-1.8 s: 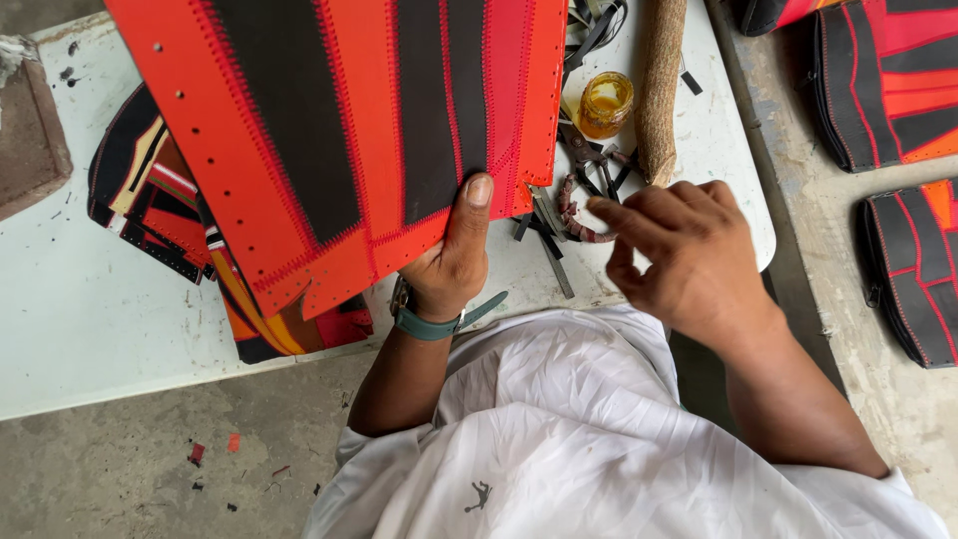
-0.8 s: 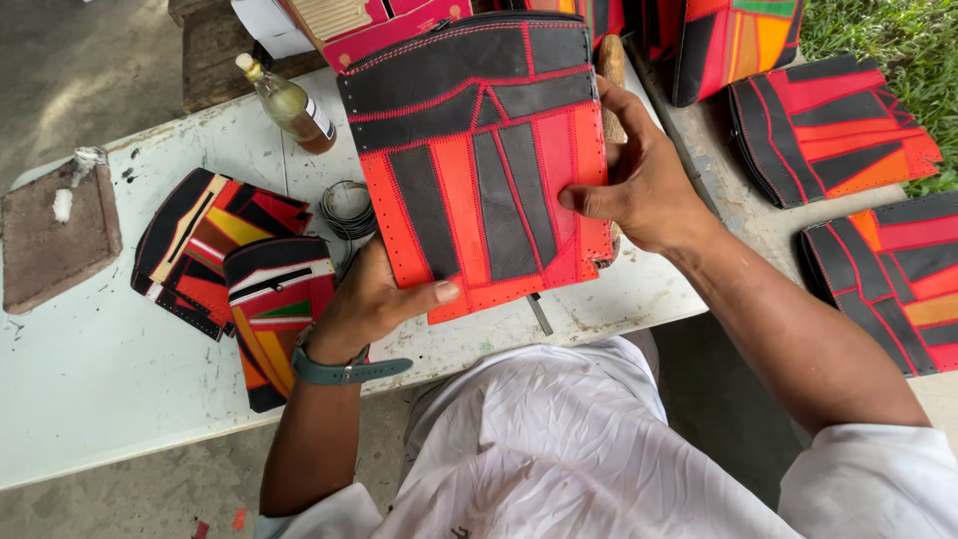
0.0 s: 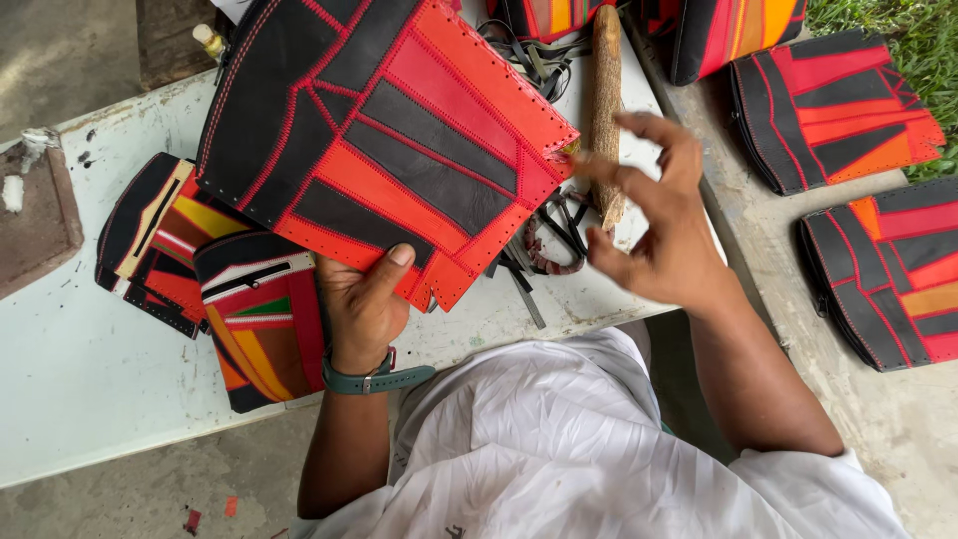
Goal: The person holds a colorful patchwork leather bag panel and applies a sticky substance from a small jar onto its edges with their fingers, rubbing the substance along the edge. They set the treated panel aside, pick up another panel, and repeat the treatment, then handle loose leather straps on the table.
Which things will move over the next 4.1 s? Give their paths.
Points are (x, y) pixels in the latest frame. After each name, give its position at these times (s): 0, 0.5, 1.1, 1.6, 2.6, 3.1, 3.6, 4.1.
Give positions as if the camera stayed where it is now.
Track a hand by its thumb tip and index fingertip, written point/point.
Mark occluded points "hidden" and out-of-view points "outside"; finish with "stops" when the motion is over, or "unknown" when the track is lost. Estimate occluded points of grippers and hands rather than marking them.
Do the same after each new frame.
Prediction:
red, orange and black patchwork leather bag panel: (382, 138) (374, 139) (435, 159) (446, 162) (404, 132) (441, 129) (435, 112) (373, 132)
left hand: (405, 252)/(365, 211) (395, 255)/(354, 207) (403, 247)/(400, 216) (403, 249)/(403, 226) (387, 208)/(389, 196) (411, 203)/(418, 195) (423, 189)/(430, 180) (403, 224)/(368, 192)
right hand: (606, 224)/(604, 160) (602, 199)/(606, 115) (555, 218)/(527, 159) (552, 221)/(531, 204) (586, 194)/(564, 151) (560, 232)/(531, 123) (528, 260)/(480, 199) (585, 185)/(573, 144)

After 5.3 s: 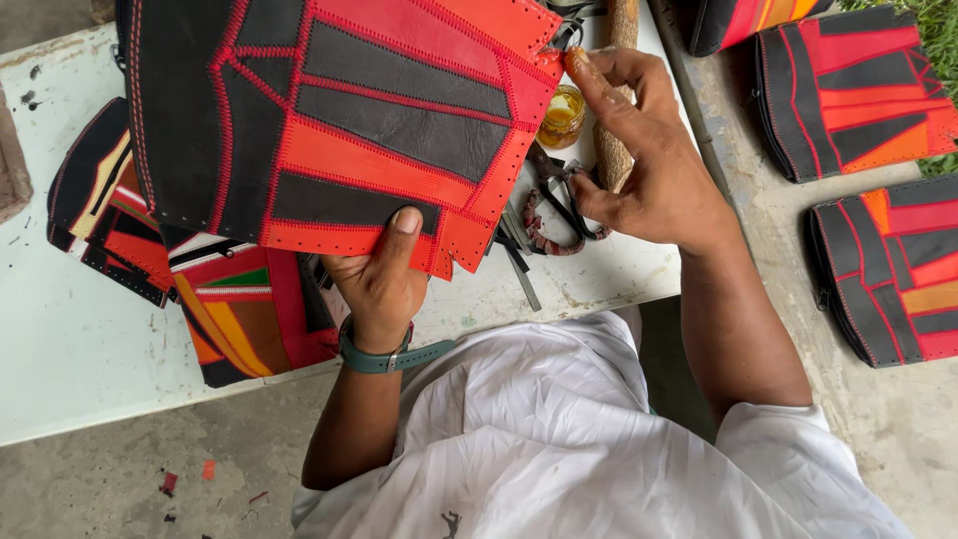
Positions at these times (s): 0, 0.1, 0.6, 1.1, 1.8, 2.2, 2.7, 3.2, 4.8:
red, orange and black patchwork leather bag panel: (341, 108) (339, 109) (334, 110) (344, 100) (328, 104) (330, 105) (336, 108) (333, 103) (493, 74)
left hand: (410, 218)/(373, 189) (411, 217)/(371, 189) (407, 214)/(370, 190) (417, 200)/(378, 168) (408, 220)/(376, 184) (405, 223)/(364, 188) (416, 213)/(389, 181) (406, 201)/(369, 172) (473, 240)/(441, 186)
right hand: (584, 188)/(572, 65) (584, 189)/(568, 76) (571, 217)/(530, 135) (549, 274)/(498, 205) (610, 217)/(680, 117) (567, 250)/(562, 175) (552, 250)/(521, 179) (537, 303)/(502, 282) (666, 26)/outside

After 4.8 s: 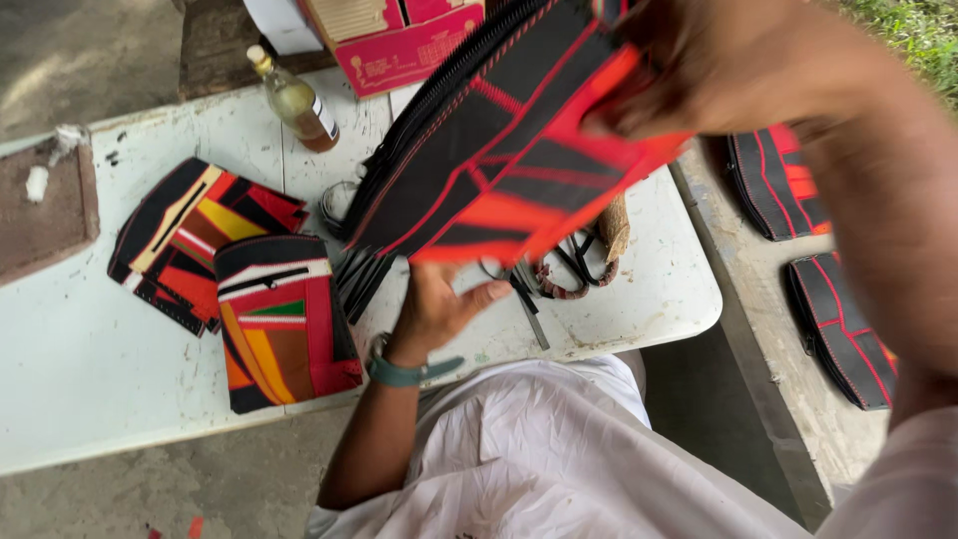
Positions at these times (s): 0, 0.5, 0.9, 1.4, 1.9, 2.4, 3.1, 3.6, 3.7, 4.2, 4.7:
red, orange and black patchwork leather bag panel: (516, 142) (694, 196) (499, 189) (410, 179) (391, 180) (416, 177) (454, 182) (468, 180) (466, 177) (417, 181) (407, 181)
left hand: (495, 276)/(469, 231) (559, 307)/(535, 182) (445, 271)/(442, 238) (380, 264)/(376, 234) (379, 262)/(353, 229) (398, 264)/(369, 225) (413, 264)/(412, 235) (420, 257)/(423, 254) (420, 256)/(424, 246) (402, 278)/(365, 243) (402, 273)/(364, 239)
right hand: (653, 110)/(617, 37) (721, 166)/(676, 139) unknown

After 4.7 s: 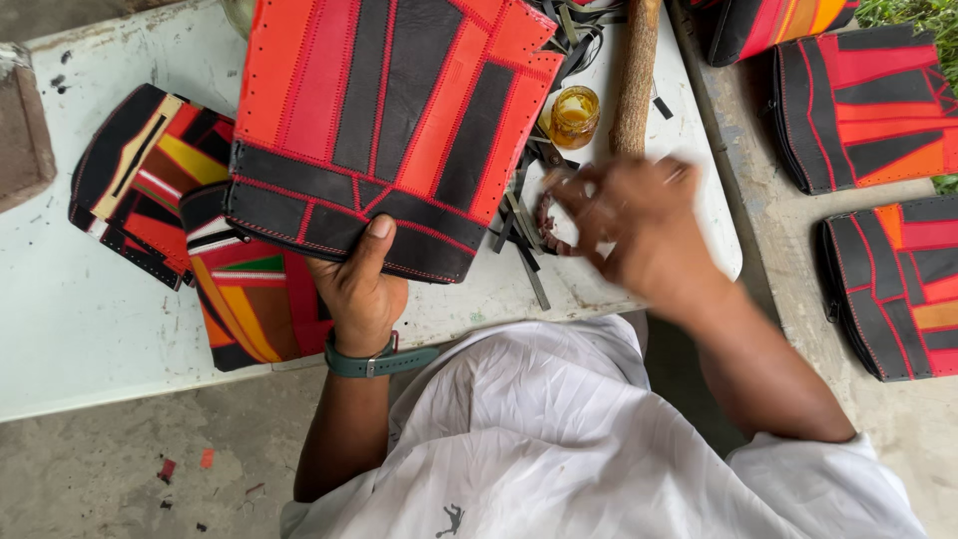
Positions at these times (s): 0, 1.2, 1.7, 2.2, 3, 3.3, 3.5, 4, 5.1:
red, orange and black patchwork leather bag panel: (386, 117) (398, 116) (412, 104) (423, 101) (382, 82) (383, 87) (371, 98) (337, 121) (396, 144)
left hand: (385, 225)/(340, 187) (387, 219)/(345, 178) (397, 199)/(351, 163) (400, 194)/(357, 162) (349, 182)/(353, 181) (348, 185)/(358, 174) (357, 215)/(324, 174) (350, 236)/(301, 200) (388, 261)/(333, 219)
right hand: (587, 216)/(552, 173) (588, 199)/(576, 74) (550, 257)/(513, 180) (561, 267)/(498, 227) (585, 139)/(575, 110) (588, 138)/(581, 116) (590, 122)/(581, 99) (625, 126)/(576, 96) (635, 199)/(607, 106)

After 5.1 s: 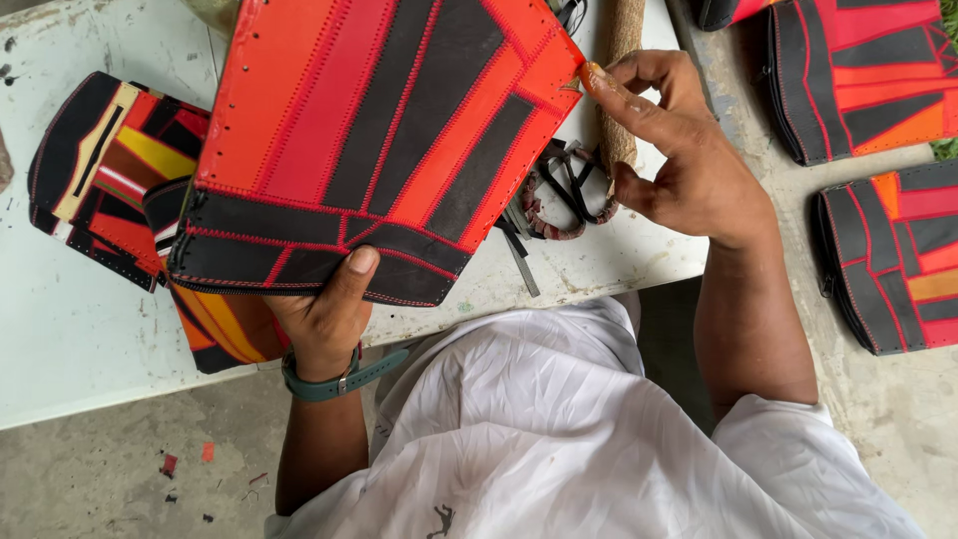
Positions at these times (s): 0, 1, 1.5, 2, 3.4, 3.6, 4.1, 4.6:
red, orange and black patchwork leather bag panel: (367, 132) (378, 138) (375, 133) (350, 125) (416, 89) (405, 85) (424, 82) (419, 78)
left hand: (367, 256)/(304, 216) (371, 256)/(324, 223) (368, 253)/(305, 207) (338, 238)/(311, 200) (384, 174)/(384, 168) (372, 178)/(374, 177) (382, 177)/(383, 179) (387, 169)/(391, 170)
right hand: (622, 180)/(590, 83) (621, 175)/(566, 104) (626, 168)/(572, 103) (636, 154)/(593, 84) (535, 182)/(508, 149) (579, 115)/(563, 83) (569, 102)/(566, 54) (501, 289)/(459, 210)

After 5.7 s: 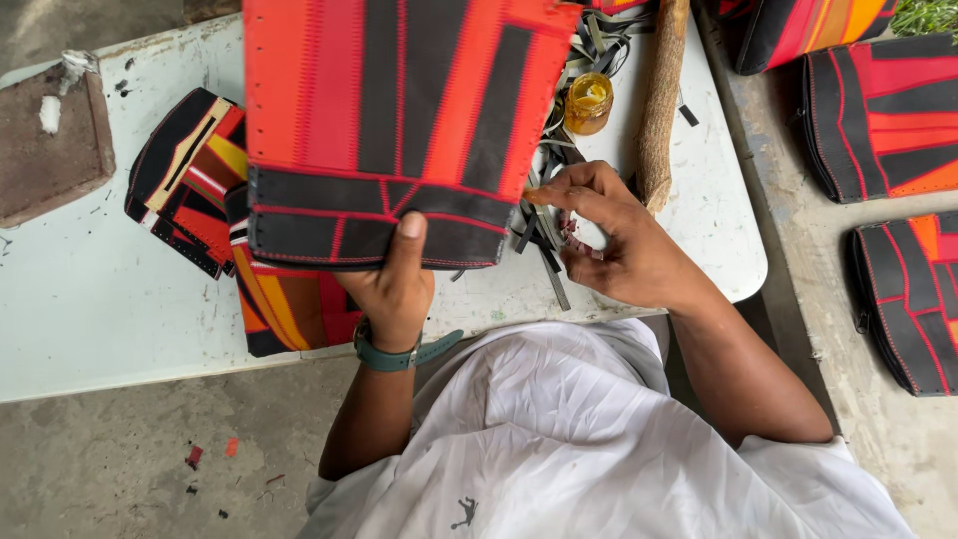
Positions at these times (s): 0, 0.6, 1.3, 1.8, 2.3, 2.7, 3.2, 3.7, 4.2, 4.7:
red, orange and black patchwork leather bag panel: (401, 108) (459, 114) (495, 116) (480, 139) (465, 74) outside outside outside outside outside
left hand: (412, 219)/(373, 184) (428, 216)/(417, 182) (442, 205)/(447, 195) (452, 221)/(434, 173) (436, 158)/(410, 104) (428, 35)/outside outside outside outside outside
right hand: (587, 259)/(535, 203) (662, 193)/(716, 52) (585, 206)/(557, 142) (736, 184)/(826, 88) (786, 186)/outside (744, 180)/(924, 109) (653, 163)/(779, 52) (569, 130)/outside (621, 126)/outside (630, 145)/(749, 16)

